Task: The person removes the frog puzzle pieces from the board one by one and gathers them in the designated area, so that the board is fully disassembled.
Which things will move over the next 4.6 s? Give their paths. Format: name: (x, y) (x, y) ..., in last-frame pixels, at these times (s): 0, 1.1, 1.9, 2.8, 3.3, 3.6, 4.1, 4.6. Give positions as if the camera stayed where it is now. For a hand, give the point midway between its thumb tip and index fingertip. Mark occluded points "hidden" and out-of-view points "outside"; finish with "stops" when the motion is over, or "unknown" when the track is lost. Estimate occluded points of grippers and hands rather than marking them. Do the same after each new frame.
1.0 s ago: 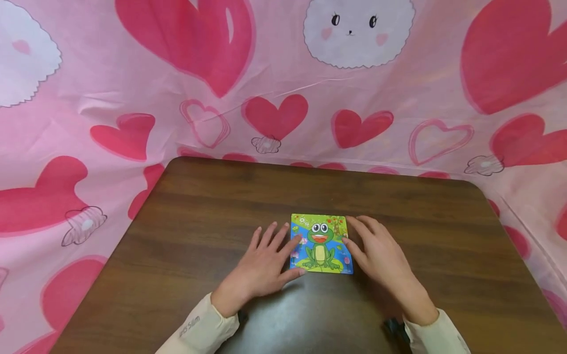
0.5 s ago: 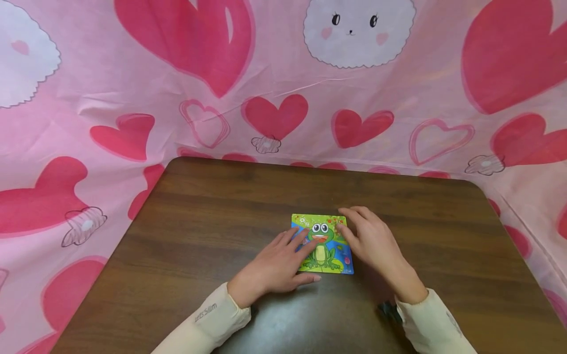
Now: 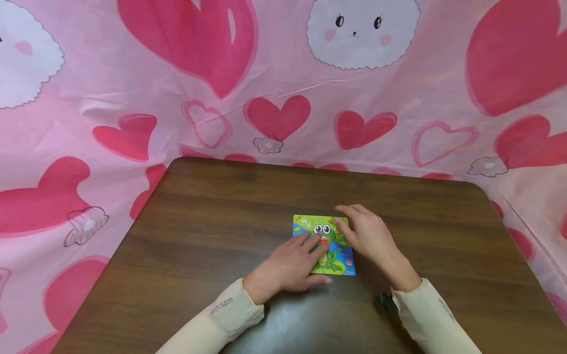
left hand: (331, 264) (336, 271) (343, 268) stops
right hand: (337, 217) (320, 219) (306, 214) (301, 215) (302, 212) (302, 212) (303, 212) (300, 217)

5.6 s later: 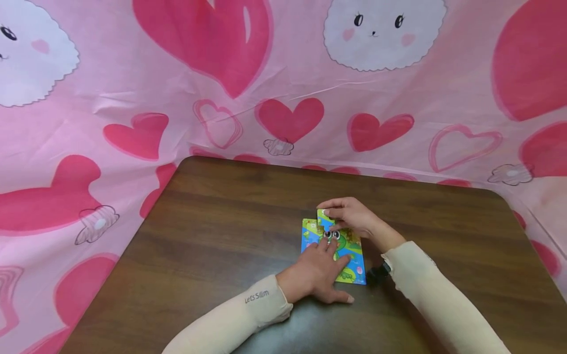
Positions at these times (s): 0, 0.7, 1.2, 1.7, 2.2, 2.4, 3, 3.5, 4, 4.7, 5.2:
green and blue puzzle piece with white flower: (325, 218) (365, 217) (388, 223) (399, 230) stops
left hand: (355, 280) (349, 278) (345, 273) (344, 273) (344, 273) (345, 273) (346, 273) (345, 274) (345, 274) (354, 281) (354, 281)
right hand: (322, 211) (362, 208) (387, 213) (398, 219) (401, 223) (406, 220) (412, 217) (411, 213) (401, 212) (392, 212) (375, 211)

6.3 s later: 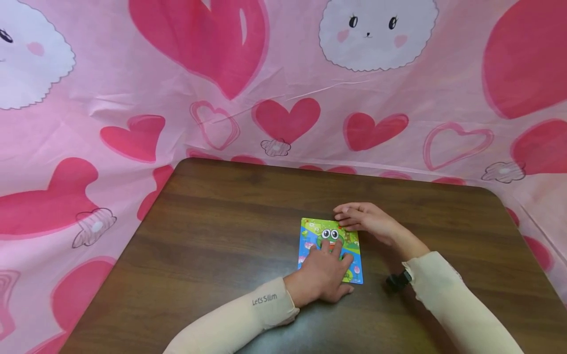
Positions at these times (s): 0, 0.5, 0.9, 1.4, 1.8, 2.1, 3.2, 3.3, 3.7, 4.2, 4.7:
right hand: (340, 211) (333, 214) (329, 217) (326, 215) (322, 220) (321, 220) (326, 227) stops

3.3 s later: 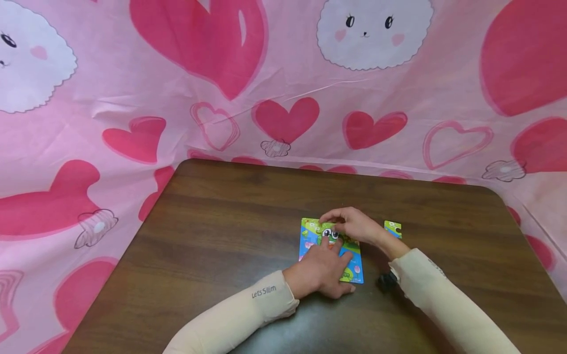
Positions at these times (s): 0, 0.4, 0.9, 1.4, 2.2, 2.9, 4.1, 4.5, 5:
puzzle piece with frog eyes: (330, 230) (329, 230) (330, 229) (331, 229) (340, 223) (360, 218) (426, 219) (439, 224) (431, 230)
right hand: (327, 227) (328, 225) (328, 225) (328, 224) (335, 216) (356, 207) (426, 209) (439, 213) (428, 219)

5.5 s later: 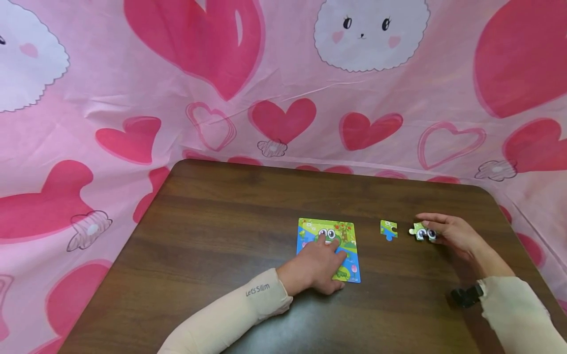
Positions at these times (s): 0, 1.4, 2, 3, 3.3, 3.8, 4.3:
right hand: (420, 222) (432, 217) (429, 208) (390, 207) (381, 209) (365, 211) (358, 212)

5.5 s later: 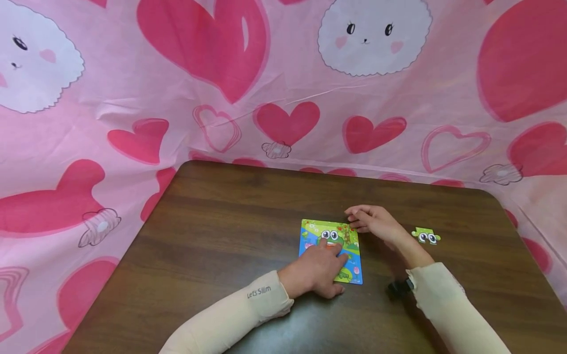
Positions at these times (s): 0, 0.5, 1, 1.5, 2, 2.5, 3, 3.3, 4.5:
green puzzle piece with orange-leaved tree: (348, 233) (349, 233) (349, 232) (349, 232) (346, 231) (348, 226) (373, 221) (386, 220) (458, 238)
right hand: (349, 216) (347, 218) (347, 217) (346, 221) (343, 226) (353, 218) (377, 212) (394, 212) (465, 225)

